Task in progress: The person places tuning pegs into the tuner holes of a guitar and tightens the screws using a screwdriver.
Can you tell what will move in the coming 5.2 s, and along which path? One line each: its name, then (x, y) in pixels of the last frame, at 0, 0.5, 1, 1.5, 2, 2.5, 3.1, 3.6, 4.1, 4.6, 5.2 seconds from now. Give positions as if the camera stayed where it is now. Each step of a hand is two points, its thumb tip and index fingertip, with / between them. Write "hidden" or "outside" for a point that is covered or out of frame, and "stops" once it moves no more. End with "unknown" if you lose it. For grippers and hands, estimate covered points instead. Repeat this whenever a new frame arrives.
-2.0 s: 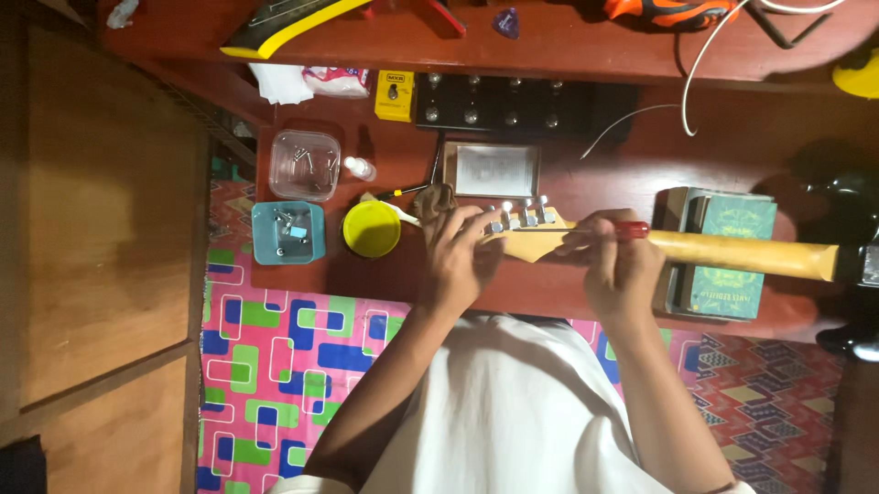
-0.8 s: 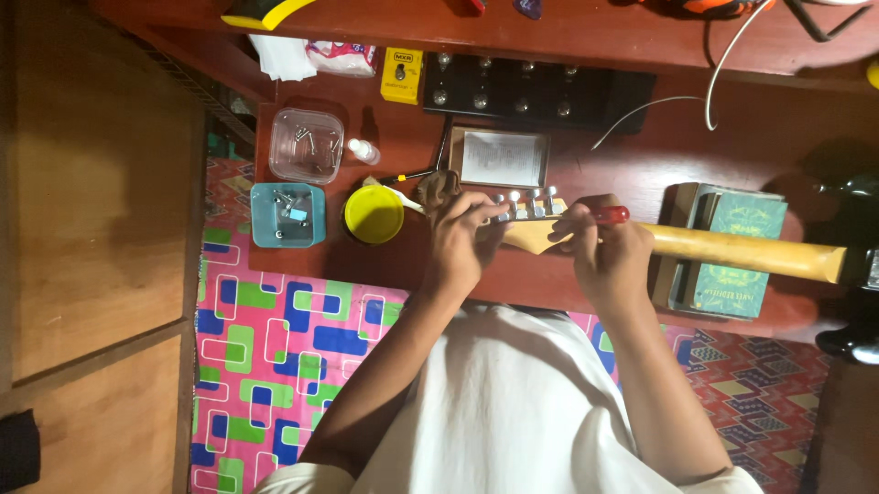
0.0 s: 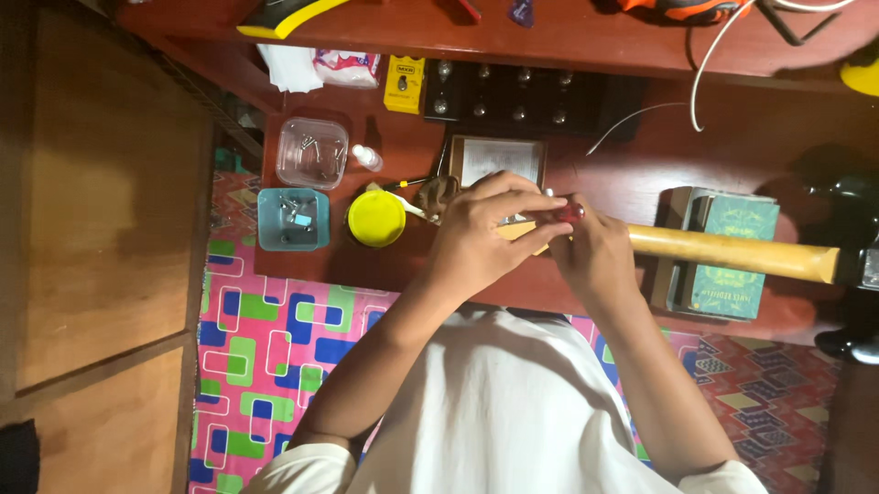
red-handled screwdriver: (564, 213) (560, 208) (553, 203) (547, 199) (538, 200) (541, 196) (548, 202) (547, 207) (558, 210) (553, 205) (543, 218)
left hand: (568, 230)/(565, 208) (570, 220)/(569, 196) (562, 215)/(562, 191) (555, 213)/(559, 182) (555, 208)/(560, 178) (554, 205)/(559, 181) (555, 207)/(570, 189) (557, 220)/(563, 202) (553, 211)/(566, 206) (550, 217)/(563, 202) (563, 230)/(572, 189)
right hand: (548, 225)/(553, 218) (558, 228)/(560, 213) (548, 218)/(548, 208) (547, 203)/(543, 199) (531, 202)/(549, 194) (527, 204)/(550, 191) (542, 208)/(551, 201) (542, 214)/(561, 211) (545, 212)/(563, 207) (542, 216)/(563, 205) (523, 219)/(543, 209)

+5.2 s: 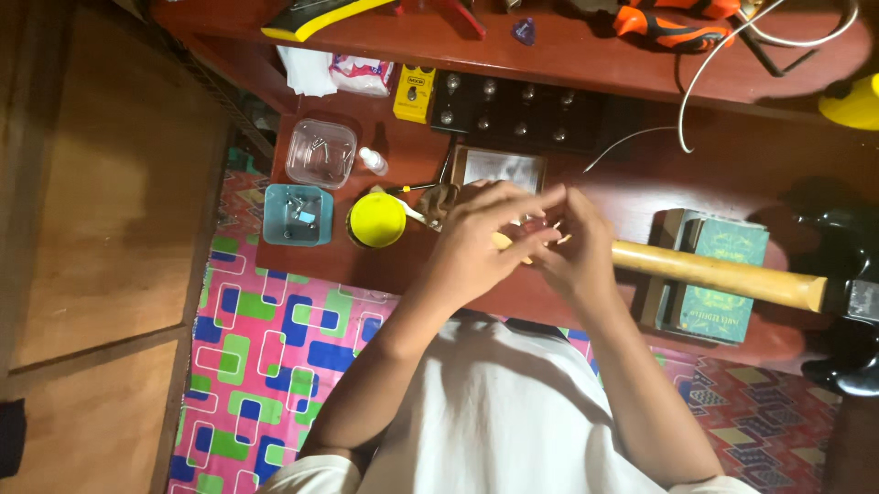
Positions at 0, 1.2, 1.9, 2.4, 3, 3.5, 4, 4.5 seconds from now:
red-handled screwdriver: (534, 225) (552, 233) (247, 180) (168, 208) (189, 226) (300, 233) (449, 196) (455, 200)
chrome tuning peg: hidden hidden hidden hidden (281, 223) (378, 252) (475, 221) (485, 222)
left hand: (551, 236)/(561, 197) (561, 232)/(576, 209) (251, 190)/(271, 161) (170, 203)/(187, 195) (204, 233)/(208, 219) (322, 240)/(326, 237) (471, 207)/(467, 205) (479, 200)/(473, 201)
right hand: (516, 227)/(536, 218) (543, 228)/(553, 233) (317, 243)/(303, 228) (299, 203)/(298, 214) (242, 216)/(260, 221) (361, 253)/(355, 271) (471, 237)/(467, 222) (483, 233)/(484, 225)

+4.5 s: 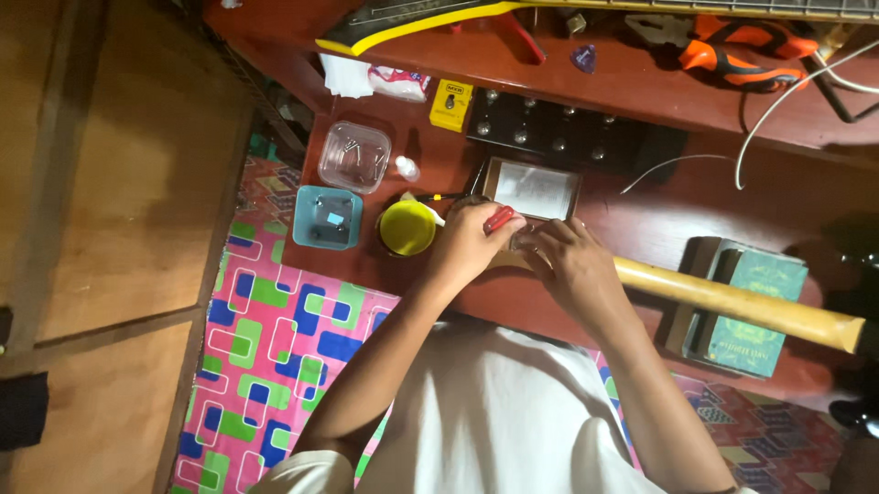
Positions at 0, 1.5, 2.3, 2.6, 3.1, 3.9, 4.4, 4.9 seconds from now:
red-handled screwdriver: (497, 220) (269, 245) (262, 236) (265, 236) (264, 236) (255, 262) (464, 299) (490, 313)
left hand: (522, 222)/(515, 221) (274, 246)/(277, 228) (276, 235)/(279, 221) (272, 234)/(273, 218) (276, 234)/(282, 224) (285, 265)/(292, 251) (513, 297)/(497, 313) (529, 287)/(527, 285)
right hand: (524, 255)/(524, 246) (383, 259)/(369, 252) (333, 228)/(331, 241) (330, 228)/(329, 242) (326, 224)/(328, 234) (297, 277)/(314, 268) (494, 317)/(511, 314) (533, 301)/(537, 297)

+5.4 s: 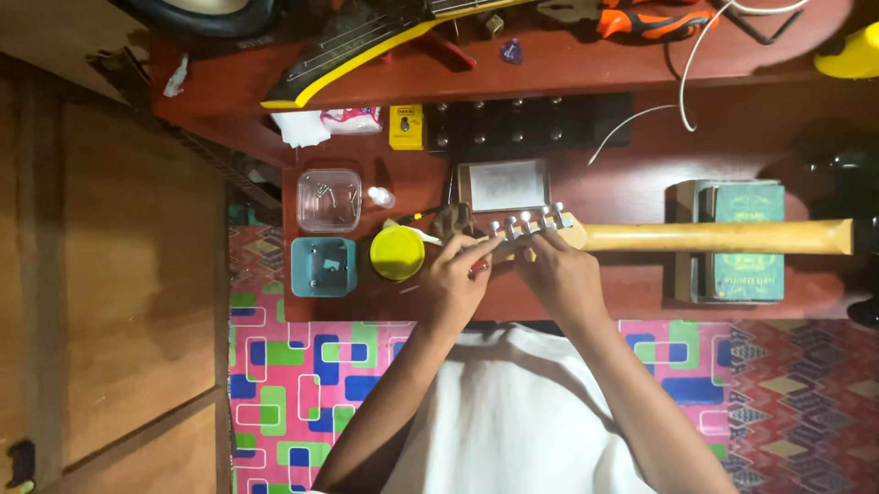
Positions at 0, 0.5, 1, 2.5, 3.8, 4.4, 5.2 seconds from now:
red-handled screwdriver: (470, 269) (464, 270) (467, 268) (475, 265) (473, 255) (579, 234) (581, 240)
right hand: (526, 252)/(520, 248) (515, 259)/(518, 251) (511, 258)/(514, 252) (514, 257)/(508, 254) (509, 248)/(505, 235) (625, 212)/(624, 209) (600, 227)/(587, 231)

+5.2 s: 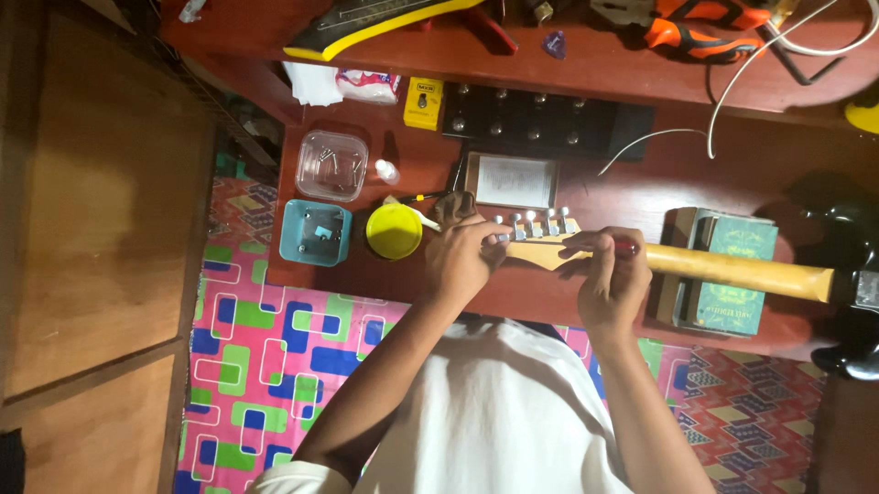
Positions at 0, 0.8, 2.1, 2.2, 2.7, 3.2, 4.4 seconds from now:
red-handled screwdriver: (591, 246) (559, 242) (564, 239) (554, 234) (551, 247) (546, 247) (544, 244)
left hand: (505, 248)/(510, 237) (504, 241)/(508, 237) (574, 246)/(577, 228) (564, 239)/(575, 221) (565, 255)/(578, 238) (567, 267)/(571, 245) (549, 244)/(567, 237)
right hand: (613, 236)/(597, 238) (555, 245)/(555, 238) (555, 250)/(555, 244) (550, 256)/(546, 242) (534, 249)/(550, 244) (533, 250)/(555, 237) (536, 247)/(543, 237)

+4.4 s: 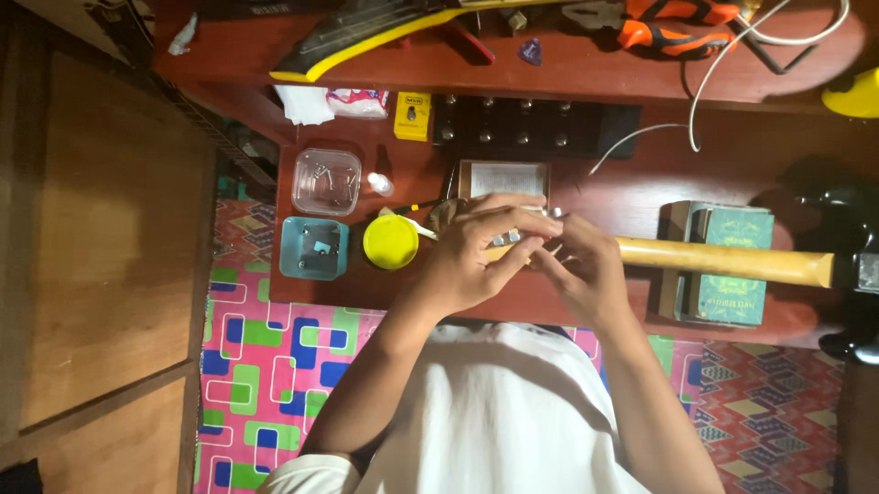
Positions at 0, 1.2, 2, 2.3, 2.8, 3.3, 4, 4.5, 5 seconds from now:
red-handled screwdriver: (536, 242) (555, 243) (553, 243) (547, 246) (319, 236) (239, 276) (243, 265) (278, 297) (425, 246)
chrome tuning peg: hidden hidden hidden hidden hidden hidden (286, 230) (355, 267) (461, 248)
left hand: (538, 241)/(556, 233) (576, 252)/(580, 226) (581, 266)/(587, 232) (569, 257)/(574, 229) (324, 239)/(343, 209) (241, 278)/(253, 264) (243, 278)/(252, 262) (327, 275)/(302, 284) (464, 236)/(463, 224)
right hand: (530, 245)/(537, 236) (538, 247)/(554, 243) (538, 246)/(554, 240) (538, 252)/(551, 248) (413, 278)/(416, 264) (328, 245)/(331, 248) (280, 231)/(298, 235) (388, 272)/(391, 258) (466, 267)/(467, 247)

